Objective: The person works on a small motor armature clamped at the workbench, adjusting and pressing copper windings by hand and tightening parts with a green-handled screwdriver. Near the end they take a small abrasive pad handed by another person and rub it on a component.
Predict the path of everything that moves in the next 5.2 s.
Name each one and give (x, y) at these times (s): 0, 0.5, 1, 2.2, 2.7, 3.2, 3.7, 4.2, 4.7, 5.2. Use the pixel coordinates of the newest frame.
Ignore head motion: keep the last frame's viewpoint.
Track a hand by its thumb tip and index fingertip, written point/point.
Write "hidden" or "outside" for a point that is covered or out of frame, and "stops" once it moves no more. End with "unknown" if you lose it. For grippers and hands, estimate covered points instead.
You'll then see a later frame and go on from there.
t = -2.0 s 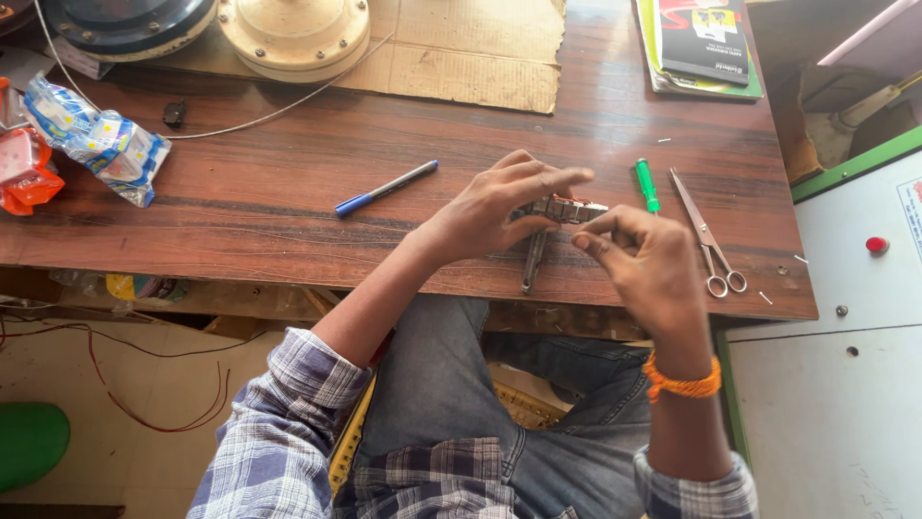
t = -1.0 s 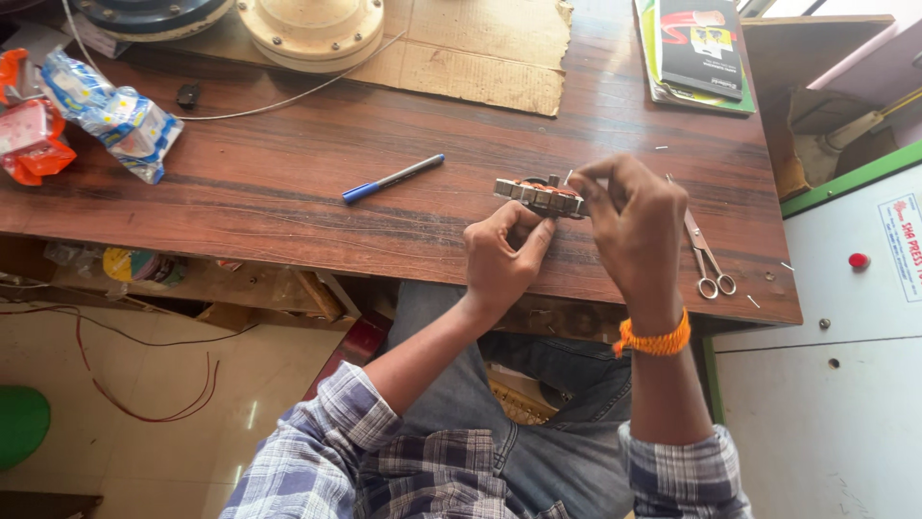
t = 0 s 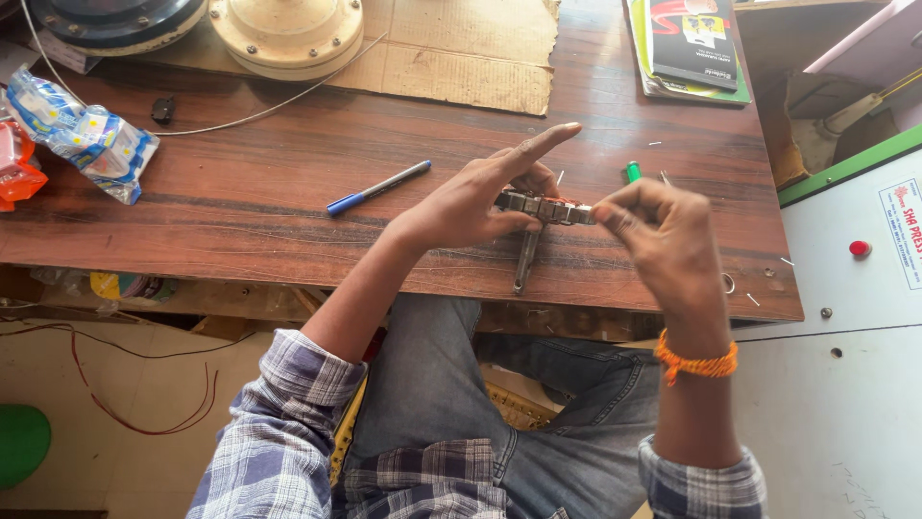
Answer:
left hand: (540, 235)/(568, 120) (530, 232)/(583, 166) (545, 252)/(541, 244) (552, 225)/(550, 231) (555, 238)/(588, 151) (543, 233)/(579, 200) (548, 230)/(583, 199) (547, 245)/(542, 239) stops
right hand: (597, 210)/(600, 214) (531, 267)/(537, 265) (610, 321)/(614, 310) (588, 160)/(588, 154) (640, 199)/(637, 196) (576, 243)/(570, 242) (574, 267)/(566, 266) (590, 275)/(586, 265) (558, 171)/(561, 171) (575, 161)/(584, 156)

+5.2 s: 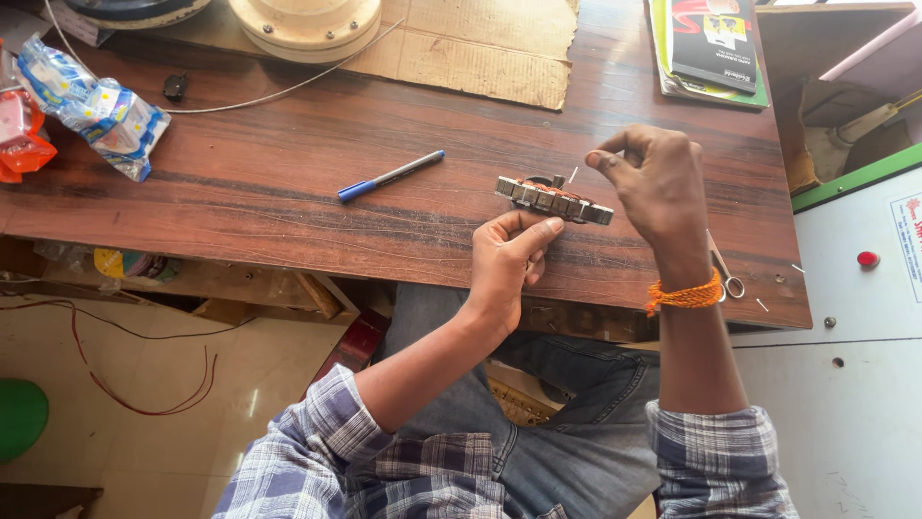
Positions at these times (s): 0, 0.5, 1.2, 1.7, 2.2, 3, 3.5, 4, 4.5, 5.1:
left hand: (556, 224)/(555, 230) (556, 232)/(609, 139) (551, 226)/(596, 184) (541, 227)/(579, 194) (551, 227)/(574, 209) (545, 218)/(541, 222) (545, 212)/(542, 221) (549, 229)/(587, 136) (545, 235)/(591, 133) (551, 233)/(599, 128)
right hand: (590, 157)/(599, 152) (629, 191)/(627, 191) (575, 252)/(572, 242) (542, 255)/(544, 251) (545, 268)/(545, 263) (570, 200)/(578, 193) (581, 171)/(585, 164) (616, 192)/(615, 185) (587, 236)/(586, 222) (601, 215)/(595, 209)

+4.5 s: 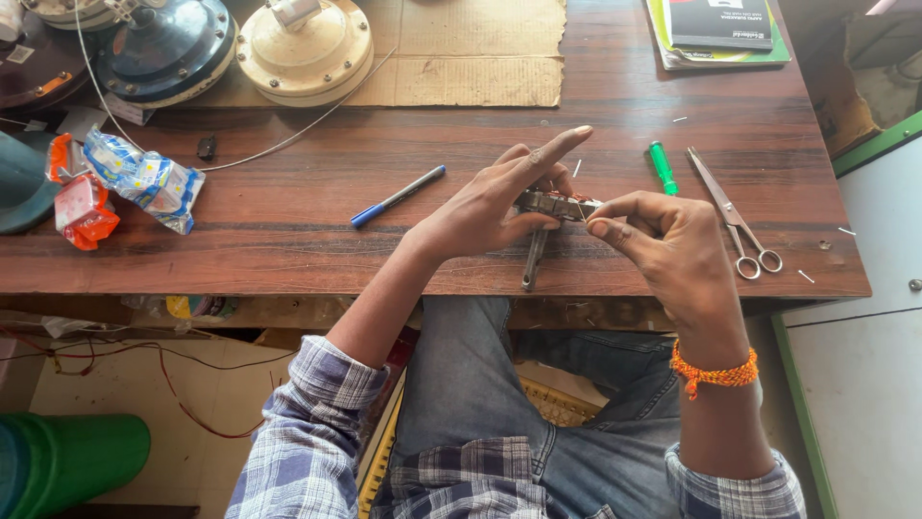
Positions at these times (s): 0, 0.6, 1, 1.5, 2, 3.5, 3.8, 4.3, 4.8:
left hand: (554, 232)/(578, 125) (562, 229)/(586, 119) (561, 228)/(593, 139) (557, 220)/(584, 141) (554, 233)/(550, 225) (532, 207)/(531, 208) (555, 225)/(570, 136) (553, 221)/(576, 149) (546, 236)/(566, 219)
right hand: (595, 227)/(593, 214) (605, 204)/(601, 199) (569, 243)/(562, 234) (580, 258)/(576, 250) (557, 272)/(545, 265) (612, 181)/(617, 178) (626, 188)/(626, 181) (581, 244)/(579, 236) (549, 255)/(549, 250)

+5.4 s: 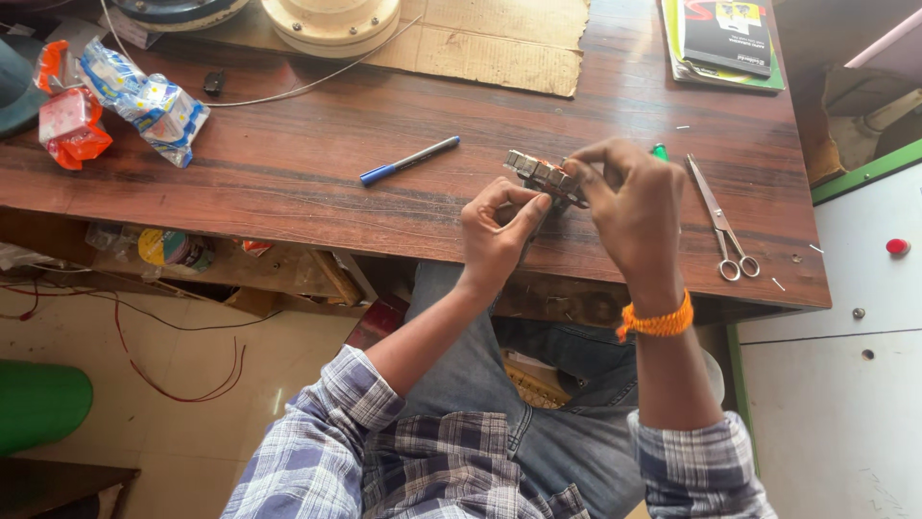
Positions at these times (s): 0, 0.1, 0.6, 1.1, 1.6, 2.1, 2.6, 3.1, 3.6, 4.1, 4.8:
motor armature with copper windings: (549, 177) (550, 179) (559, 182) (564, 188) (571, 192) (556, 185) (555, 184) (576, 197) (559, 190) (570, 193) (553, 180)
left hand: (545, 197)/(543, 201) (543, 195)/(542, 200) (549, 193)/(548, 189) (555, 210)/(608, 128) (551, 207)/(599, 168) (549, 213)/(543, 204) (544, 197)/(544, 204) (561, 213)/(589, 159) (552, 212)/(595, 137) (562, 209)/(595, 173) (552, 193)/(545, 202)
right hand: (574, 162)/(578, 159) (576, 151)/(574, 144) (612, 173)/(617, 170) (595, 219)/(594, 213) (561, 230)/(561, 221) (582, 232)/(586, 228) (584, 143)/(587, 140) (620, 178)/(621, 174) (585, 217)/(586, 215) (573, 229)/(571, 219) (578, 146)/(581, 144)

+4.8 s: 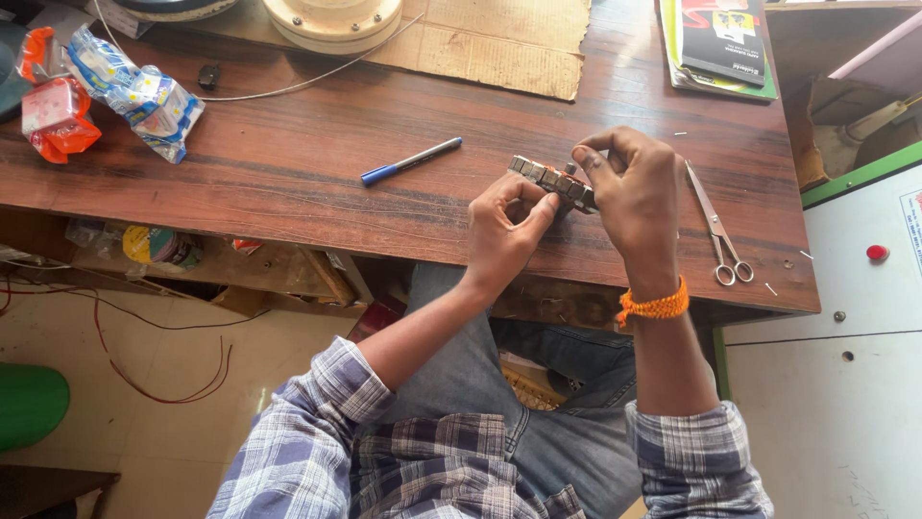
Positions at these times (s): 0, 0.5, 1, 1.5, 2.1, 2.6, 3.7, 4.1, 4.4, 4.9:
motor armature with copper windings: (555, 183) (567, 197) (555, 191) (558, 189) (552, 184) (556, 186) (567, 201) (555, 185) (552, 180) (571, 198)
left hand: (554, 196)/(546, 205) (568, 212)/(593, 151) (554, 211)/(603, 136) (555, 220)/(555, 211) (546, 195)/(545, 202) (548, 197)/(547, 195) (562, 216)/(594, 177) (554, 206)/(547, 202) (548, 197)/(547, 204) (571, 216)/(604, 154)
right hand: (580, 150)/(583, 148) (608, 178)/(613, 177) (581, 216)/(579, 212) (576, 249)/(576, 239) (578, 157)/(578, 152) (597, 155)/(602, 151) (562, 233)/(564, 230) (583, 217)/(587, 212) (573, 155)/(575, 150) (606, 190)/(609, 189)

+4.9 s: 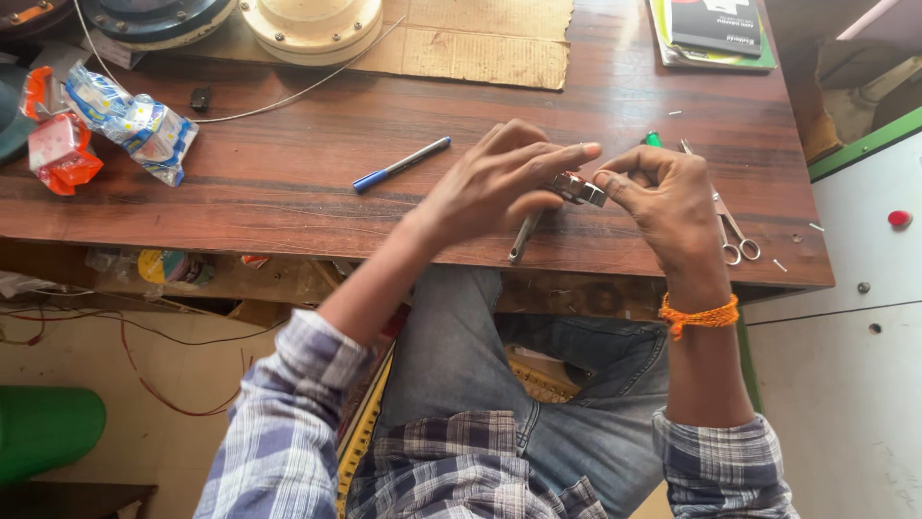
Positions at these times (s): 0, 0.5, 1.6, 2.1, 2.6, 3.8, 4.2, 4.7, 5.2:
motor armature with copper windings: (568, 187) (558, 181) (537, 173) (554, 178) (554, 182) (548, 188) stops
small beige abrasive pad: hidden hidden hidden hidden hidden hidden hidden (526, 490) (509, 392)
left hand: (563, 207)/(587, 142) (552, 207)/(614, 121) (542, 199)/(533, 199) (548, 185)/(540, 182) (550, 205)/(589, 122) (418, 499)/(442, 491) (490, 443)/(496, 428) (486, 406)/(500, 419) (499, 408)/(501, 394)
right hand: (598, 177)/(602, 176) (582, 200)/(585, 196) (559, 178)/(567, 175) (592, 165)/(595, 162) (584, 199)/(588, 197) (458, 442)/(450, 431) (379, 485)/(373, 449) (538, 459)/(523, 474) (526, 379)/(519, 382)

